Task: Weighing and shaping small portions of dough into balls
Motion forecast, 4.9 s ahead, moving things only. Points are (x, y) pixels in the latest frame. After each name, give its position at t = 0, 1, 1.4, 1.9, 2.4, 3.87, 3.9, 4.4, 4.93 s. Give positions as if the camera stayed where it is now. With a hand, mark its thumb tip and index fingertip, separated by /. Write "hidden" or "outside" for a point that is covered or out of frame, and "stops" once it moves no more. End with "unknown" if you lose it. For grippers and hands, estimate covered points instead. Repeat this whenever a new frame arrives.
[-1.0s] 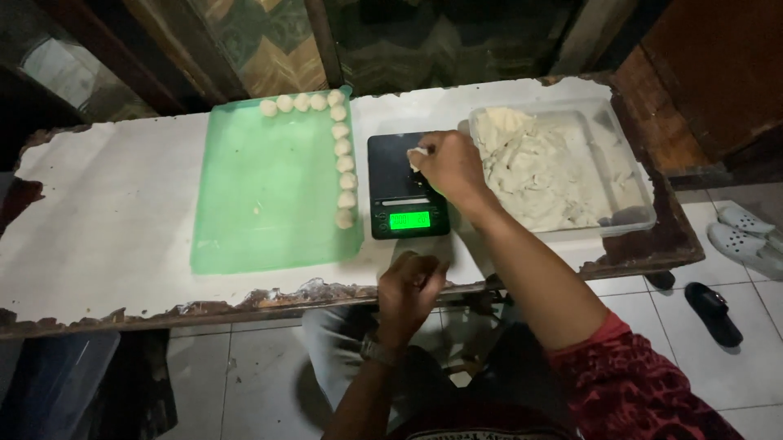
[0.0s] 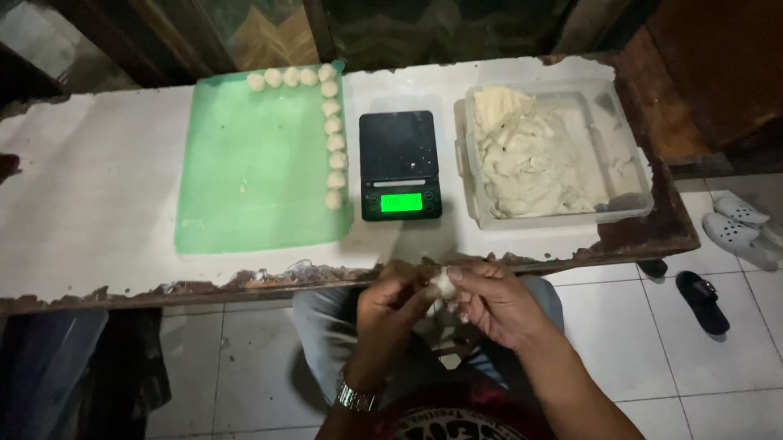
small white dough ball: (443, 285) (461, 283) (459, 278) (454, 296) (459, 295) (435, 302) (429, 299) hidden hidden
left hand: (435, 287)/(432, 282) (453, 301)/(454, 287) (467, 325)/(465, 291) (443, 287)/(440, 288) (470, 316)/(459, 287) (459, 285)/(462, 285) (448, 277)/(454, 275) (404, 268)/(449, 238) (428, 293)/(456, 283)
right hand: (451, 273)/(454, 285) (469, 286)/(460, 272) (473, 284)/(467, 266) (471, 299)/(469, 285) (472, 293)/(479, 281) (446, 294)/(447, 299) (451, 295)/(451, 301) (431, 329)/(408, 285) (420, 297)/(415, 270)

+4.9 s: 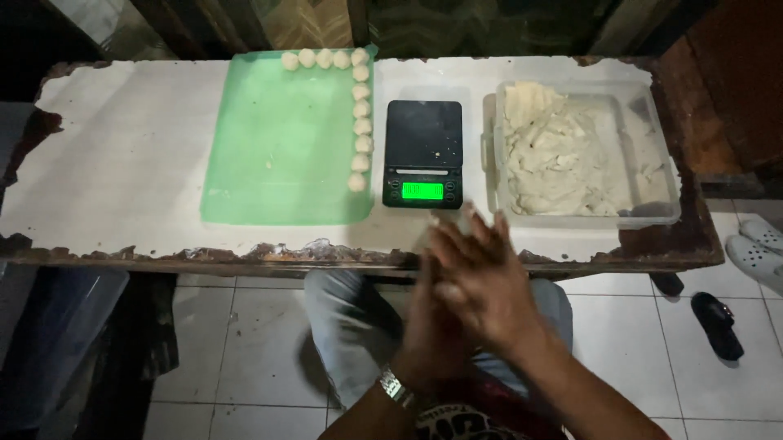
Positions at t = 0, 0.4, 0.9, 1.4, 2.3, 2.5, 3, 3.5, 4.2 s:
small white dough ball: hidden hidden hidden hidden (442, 291) (432, 286) (262, 81) (275, 49) hidden
left hand: (442, 279)/(471, 272) (435, 269)/(477, 231) (461, 290)/(452, 275) (489, 282)/(484, 241) (451, 313)/(436, 268) (433, 303)/(419, 269) (272, 89)/(255, 68) (270, 56)/(274, 34) (284, 57)/(284, 53)
right hand: (432, 284)/(430, 257) (419, 303)/(406, 258) (442, 275)/(430, 246) (495, 248)/(466, 246) (457, 284)/(442, 266) (452, 279)/(442, 263) (466, 231)/(463, 224) (463, 238)/(456, 228) (467, 223)/(456, 218)

